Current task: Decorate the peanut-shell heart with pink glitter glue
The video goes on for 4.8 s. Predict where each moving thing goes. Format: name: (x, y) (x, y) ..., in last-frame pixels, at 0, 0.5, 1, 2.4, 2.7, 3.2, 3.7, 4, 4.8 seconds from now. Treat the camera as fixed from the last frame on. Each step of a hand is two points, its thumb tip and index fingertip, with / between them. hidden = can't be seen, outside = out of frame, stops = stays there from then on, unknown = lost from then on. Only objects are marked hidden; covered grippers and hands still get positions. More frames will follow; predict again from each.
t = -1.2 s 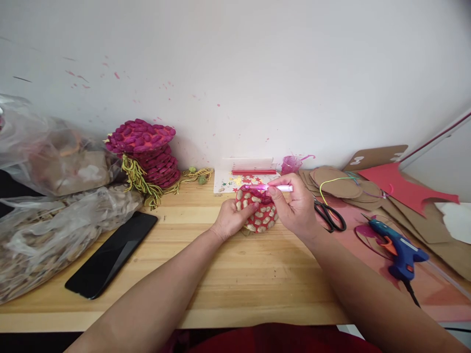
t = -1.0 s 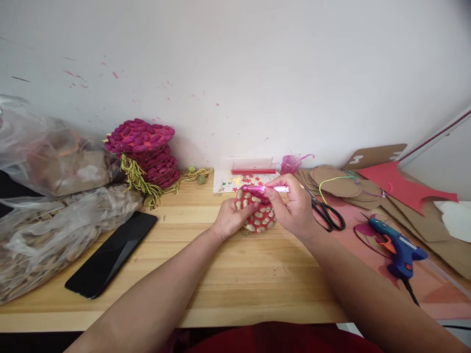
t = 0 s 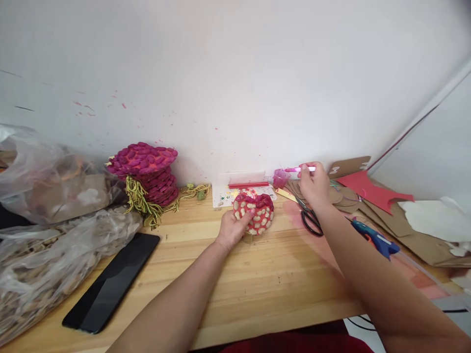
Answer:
pink and white glitter glue pen: (300, 170) (286, 171) (286, 169) hidden (273, 186) (265, 201) stops
right hand: (301, 165)/(299, 167) (283, 171)/(283, 171) (283, 169)/(284, 170) unknown

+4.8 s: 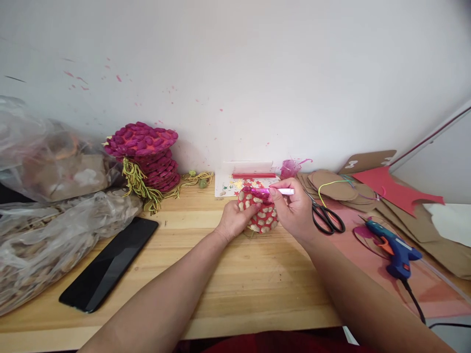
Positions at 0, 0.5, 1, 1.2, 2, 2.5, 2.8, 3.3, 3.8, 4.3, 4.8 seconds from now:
right hand: (272, 189)/(273, 190) (271, 190)/(272, 190) (264, 197)/(264, 196) (267, 195)/(267, 195) (266, 195)/(266, 195) (269, 192)/(269, 193) (271, 190)/(271, 191) (268, 192)/(269, 193) (270, 191)/(270, 192) (270, 193)/(269, 192) (266, 196)/(267, 197)

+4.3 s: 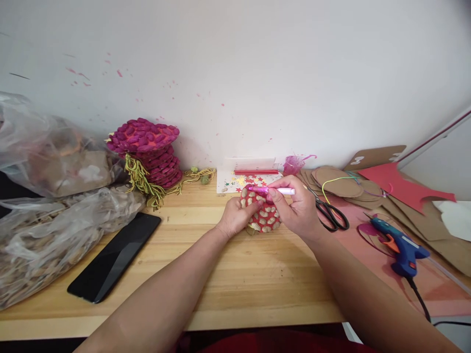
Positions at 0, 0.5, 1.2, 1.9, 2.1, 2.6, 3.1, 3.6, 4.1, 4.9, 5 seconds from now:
pink and white glitter glue pen: (272, 190) (270, 192) (269, 192) (270, 193) (267, 194) (267, 193) (272, 189) (276, 185) stops
right hand: (271, 190)/(271, 189) (268, 193)/(269, 193) (269, 192)/(269, 193) (268, 193)/(267, 193) (266, 196)/(264, 195) (266, 194)/(266, 195) (273, 188)/(274, 189) (277, 183)/(278, 185) stops

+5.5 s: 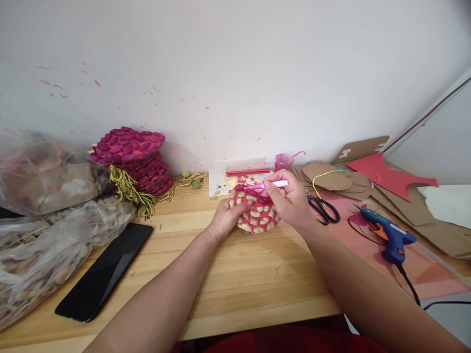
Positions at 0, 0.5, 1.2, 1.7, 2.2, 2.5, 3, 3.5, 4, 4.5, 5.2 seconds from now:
red and beige peanut-shell heart: (255, 209) (256, 209) (252, 208) (252, 207) (250, 203) (253, 200) (254, 198) (253, 195) (253, 198) (251, 199) (249, 197)
pink and white glitter glue pen: (266, 184) (269, 182) (259, 190) (259, 190) (257, 191) (265, 185) (269, 184) (270, 183) (267, 184) (266, 187) (271, 187)
right hand: (266, 182)/(268, 184) (268, 180)/(270, 182) (260, 188)/(260, 190) (259, 189)/(261, 191) (259, 191)/(258, 190) (264, 185)/(264, 184) (267, 186)/(266, 183) (268, 186)/(268, 183) (267, 185)/(266, 184) (265, 187)/(264, 187) (270, 187)/(269, 186)

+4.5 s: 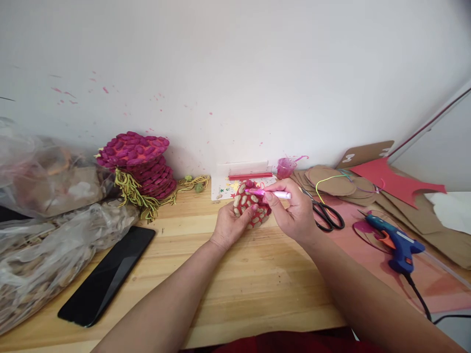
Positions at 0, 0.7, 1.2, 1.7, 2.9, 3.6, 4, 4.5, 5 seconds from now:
pink and white glitter glue pen: (269, 193) (274, 193) (270, 194) (303, 153) (299, 156) (273, 189) (268, 193) (273, 193) (279, 191)
left hand: (258, 206)/(258, 206) (255, 205)/(254, 208) (253, 204)/(251, 206) (249, 198)/(248, 198) (253, 201)/(252, 202) (257, 206)/(256, 207) (258, 207)/(256, 210) stops
right hand: (268, 193)/(267, 193) (273, 194)/(271, 192) (271, 194)/(271, 193) (300, 149)/(301, 152) (298, 151)/(299, 155) (274, 187)/(272, 186) (269, 196)/(268, 192) (273, 193)/(272, 191) (279, 191)/(279, 189)

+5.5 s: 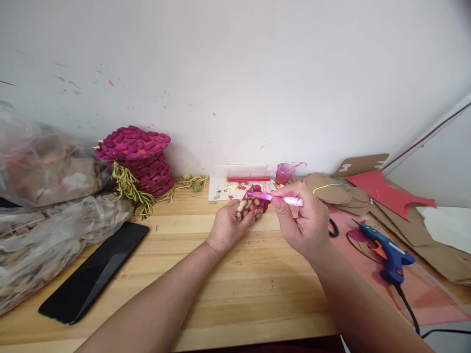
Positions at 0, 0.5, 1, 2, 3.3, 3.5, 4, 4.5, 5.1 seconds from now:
pink and white glitter glue pen: (275, 198) (276, 198) (277, 197) (275, 201) (282, 188) (280, 188) (277, 189) (272, 189) (271, 190)
right hand: (275, 198)/(274, 198) (273, 200)/(273, 200) (275, 198)/(274, 198) (273, 203)/(275, 204) (286, 185)/(284, 186) (284, 186)/(282, 188) (281, 186)/(280, 188) (276, 188)/(274, 187) (276, 187)/(274, 187)

